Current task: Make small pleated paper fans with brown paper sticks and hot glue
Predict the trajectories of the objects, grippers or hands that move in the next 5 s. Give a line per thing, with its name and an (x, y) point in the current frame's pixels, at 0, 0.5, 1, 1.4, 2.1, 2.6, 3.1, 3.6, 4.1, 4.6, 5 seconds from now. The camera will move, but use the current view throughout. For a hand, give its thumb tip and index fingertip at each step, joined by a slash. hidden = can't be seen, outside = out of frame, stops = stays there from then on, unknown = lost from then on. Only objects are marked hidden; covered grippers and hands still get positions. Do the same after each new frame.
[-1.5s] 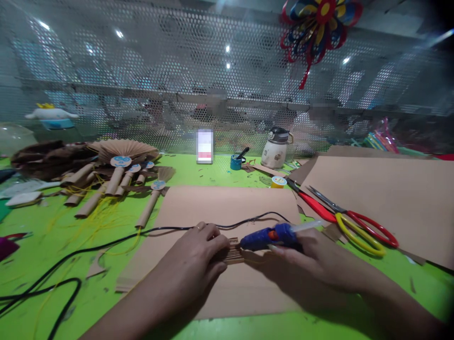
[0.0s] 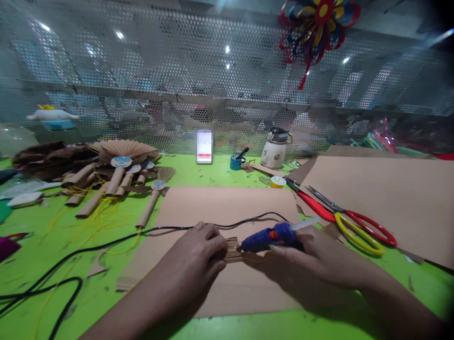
right hand: (275, 248)/(275, 258) (273, 249)/(280, 262) (275, 252)/(283, 264) (276, 250)/(284, 262) (277, 249)/(286, 262) (277, 249)/(285, 260) (274, 254)/(275, 262) (276, 251)/(281, 263) (276, 250)/(278, 260) (277, 251)/(277, 261) (275, 251)/(279, 263)

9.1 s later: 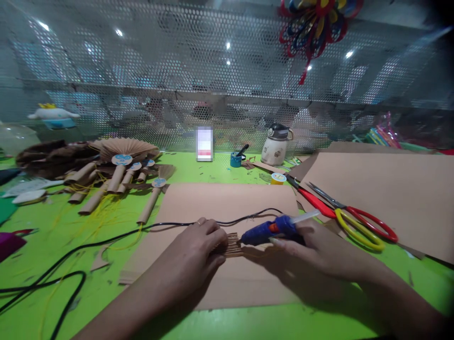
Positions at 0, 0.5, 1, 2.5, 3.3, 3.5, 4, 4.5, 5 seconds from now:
right hand: (273, 241)/(276, 251) (273, 241)/(277, 254) (272, 243)/(276, 255) (277, 247)/(283, 257) (276, 245)/(281, 255) (276, 247)/(280, 255) (275, 245)/(279, 255) (273, 243)/(281, 254) (275, 242)/(278, 253)

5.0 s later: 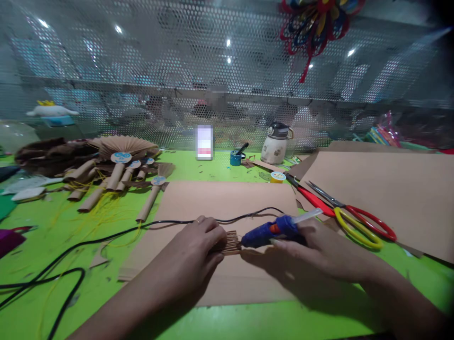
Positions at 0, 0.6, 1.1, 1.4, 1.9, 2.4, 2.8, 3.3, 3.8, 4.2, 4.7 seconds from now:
left hand: (221, 249)/(220, 256) (222, 248)/(221, 255) (221, 249)/(220, 257) (221, 247)/(221, 256) (221, 248)/(220, 256) (221, 247)/(220, 251) (222, 242)/(224, 251) stops
right hand: (273, 240)/(276, 251) (273, 242)/(274, 253) (273, 239)/(281, 252) (272, 241)/(274, 252) (268, 236)/(272, 246) (269, 232)/(270, 242) (271, 231)/(272, 242) (268, 232)/(267, 241) (270, 233)/(271, 244) (267, 232)/(265, 241) (270, 234)/(266, 241)

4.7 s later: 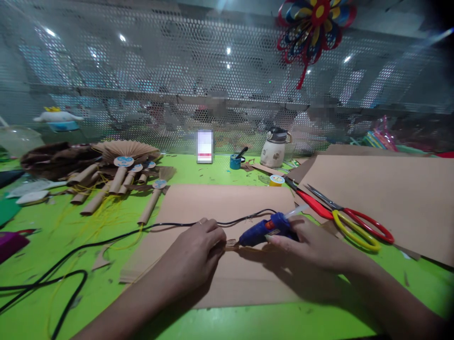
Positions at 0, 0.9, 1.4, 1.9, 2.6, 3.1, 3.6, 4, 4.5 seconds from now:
left hand: (223, 242)/(222, 255) (223, 243)/(222, 255) (223, 243)/(223, 255) (224, 241)/(221, 255) (223, 242)/(223, 255) (223, 242)/(222, 255) (222, 242)/(222, 251) (221, 241)/(222, 251) (220, 239)/(220, 243)
right hand: (269, 236)/(266, 243) (268, 237)/(267, 246) (266, 235)/(260, 241) (264, 232)/(260, 240) (267, 236)/(262, 243) (267, 234)/(265, 243) (269, 236)/(268, 243) (272, 230)/(271, 240) (269, 229)/(275, 243)

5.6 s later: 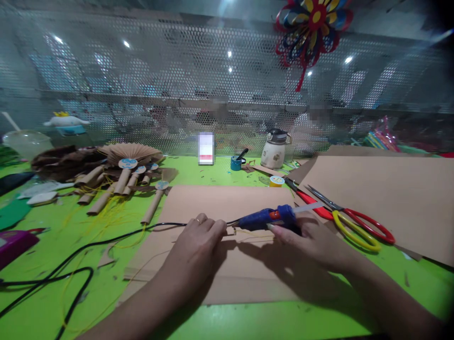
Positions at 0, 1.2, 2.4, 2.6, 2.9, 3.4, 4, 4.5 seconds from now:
blue hot glue gun: (267, 218) (268, 223) (267, 222) (264, 223) (263, 223) (262, 228) stops
pleated brown paper strip: (228, 230) (227, 237) (223, 239) (223, 241) (222, 243) (224, 244) stops
left hand: (217, 241)/(221, 244) (223, 236)/(222, 243) (219, 236)/(222, 233) (216, 236)/(220, 232) (217, 236)/(219, 234) (217, 238)/(221, 237) (218, 237)/(221, 238) (217, 240)/(219, 240)
right hand: (270, 227)/(281, 241) (268, 229)/(275, 240) (268, 233)/(273, 244) (266, 235)/(271, 242) (265, 232)/(272, 242) (264, 236)/(269, 249) stops

